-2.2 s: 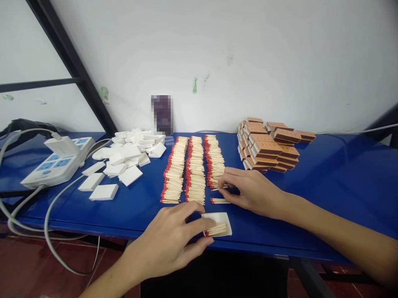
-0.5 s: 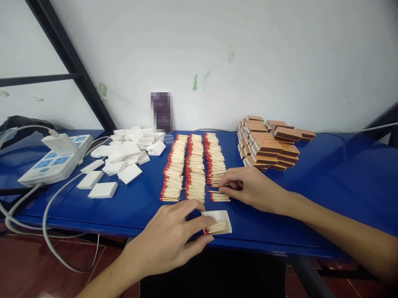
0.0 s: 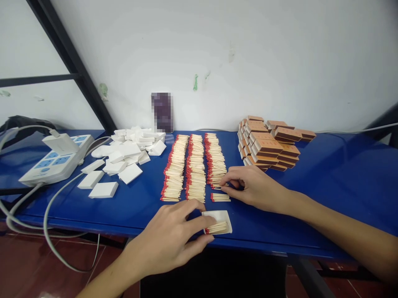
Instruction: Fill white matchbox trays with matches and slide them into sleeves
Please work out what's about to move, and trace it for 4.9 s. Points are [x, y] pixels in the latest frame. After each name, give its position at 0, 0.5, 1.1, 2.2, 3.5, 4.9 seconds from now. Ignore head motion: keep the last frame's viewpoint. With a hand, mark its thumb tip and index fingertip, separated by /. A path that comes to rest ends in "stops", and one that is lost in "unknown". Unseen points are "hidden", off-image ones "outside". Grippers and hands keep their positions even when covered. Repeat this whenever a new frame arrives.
left hand: [208, 234]/[217, 224] [208, 235]/[217, 225] [208, 234]/[217, 224] [208, 234]/[217, 225] [207, 236]/[217, 213] [207, 236]/[216, 217]
right hand: [224, 186]/[224, 192] [224, 188]/[227, 195] [224, 185]/[225, 192] [220, 189]/[225, 195] [219, 200]/[221, 202] [217, 199]/[219, 203]

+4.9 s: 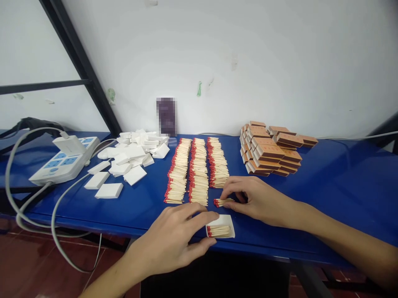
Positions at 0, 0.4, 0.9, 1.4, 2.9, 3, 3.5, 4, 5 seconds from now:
small bunch of red-tipped matches: [223, 202] [223, 202] [223, 203] [224, 203] [222, 212] [216, 222] [214, 222] [217, 222] hidden
left hand: [210, 238]/[219, 219] [210, 239]/[218, 220] [210, 238]/[219, 219] [210, 239]/[219, 221] [209, 237]/[215, 201] [209, 238]/[214, 201] [213, 236]/[214, 216] [210, 236]/[224, 222] [210, 236]/[220, 225]
right hand: [220, 202]/[222, 206] [220, 203]/[219, 206] [220, 201]/[217, 205] [224, 201]/[219, 207] [221, 211]/[217, 218] [217, 220]/[214, 228] [220, 222]/[216, 234] [229, 204]/[223, 211] [231, 203]/[240, 209]

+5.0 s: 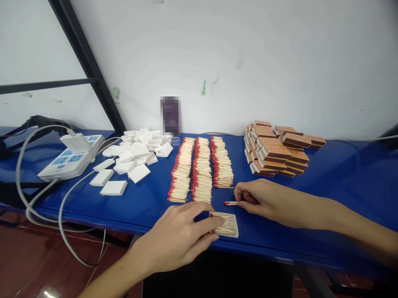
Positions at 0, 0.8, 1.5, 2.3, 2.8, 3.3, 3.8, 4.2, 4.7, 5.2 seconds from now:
a few red-tipped matches: [232, 203] [222, 215] hidden hidden hidden hidden hidden hidden hidden hidden
left hand: [215, 234]/[224, 224] [216, 236]/[219, 213] [217, 237]/[221, 223] [215, 234]/[222, 225] [216, 236]/[221, 227] [216, 235]/[220, 225] stops
right hand: [235, 202]/[245, 208] [230, 223]/[234, 227] [222, 218]/[231, 219] [224, 215]/[232, 218] [240, 224]/[236, 215] [230, 186]/[230, 190] [231, 189]/[234, 195] [234, 192]/[234, 195] [234, 193]/[237, 199] [235, 197]/[237, 201]

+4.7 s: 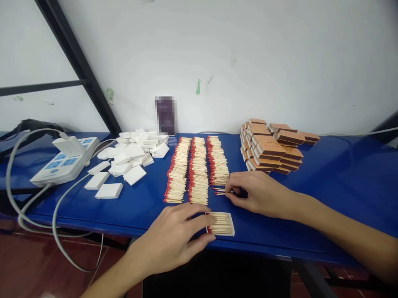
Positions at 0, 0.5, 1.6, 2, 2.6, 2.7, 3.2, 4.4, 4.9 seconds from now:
right hand: [230, 193]/[233, 198] [231, 197]/[233, 200] [229, 194]/[229, 199] [229, 188]/[231, 192] [224, 188]/[224, 193] [224, 188]/[223, 194] [223, 189]/[222, 193] [225, 189]/[215, 192] [222, 193]/[225, 199]

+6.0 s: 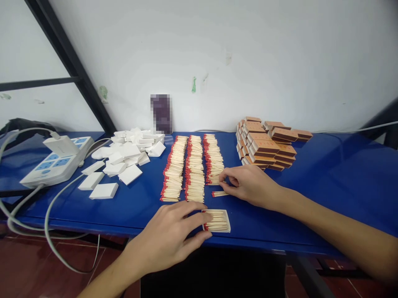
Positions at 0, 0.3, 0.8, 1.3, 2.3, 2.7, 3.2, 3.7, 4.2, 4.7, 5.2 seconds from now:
right hand: [224, 183]/[222, 186] [223, 189]/[223, 193] [223, 188]/[222, 194] [222, 194]/[226, 196] [222, 186]/[222, 193] [223, 187]/[224, 193] [221, 188]/[224, 194] [216, 186]/[225, 193] [219, 184]/[224, 191] [218, 184]/[220, 189] [218, 187]/[223, 196]

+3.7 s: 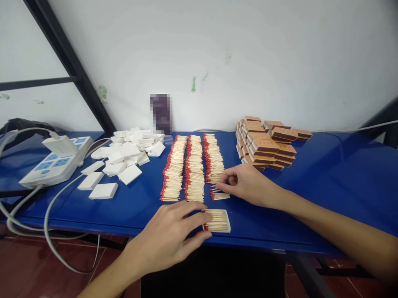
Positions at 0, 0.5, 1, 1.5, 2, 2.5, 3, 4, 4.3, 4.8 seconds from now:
small bunch of red-tipped matches: [220, 195] [220, 195] [220, 195] [219, 194] [219, 193] [219, 194] [220, 191] [222, 191] [222, 189] [223, 184]
left hand: [207, 233]/[214, 221] [208, 232]/[214, 219] [207, 232]/[214, 220] [207, 233]/[213, 221] [207, 233]/[214, 221] [206, 232]/[210, 212] [207, 232]/[211, 214] [207, 231]/[211, 215] [207, 232]/[211, 215] [206, 232]/[212, 205]
right hand: [216, 186]/[225, 192] [219, 184]/[224, 190] [218, 183]/[220, 189] [218, 187]/[223, 196] [216, 196]/[217, 198] [216, 193]/[217, 196] [219, 190]/[221, 197] [221, 192]/[222, 198] [224, 190]/[223, 195] [225, 182]/[223, 187]

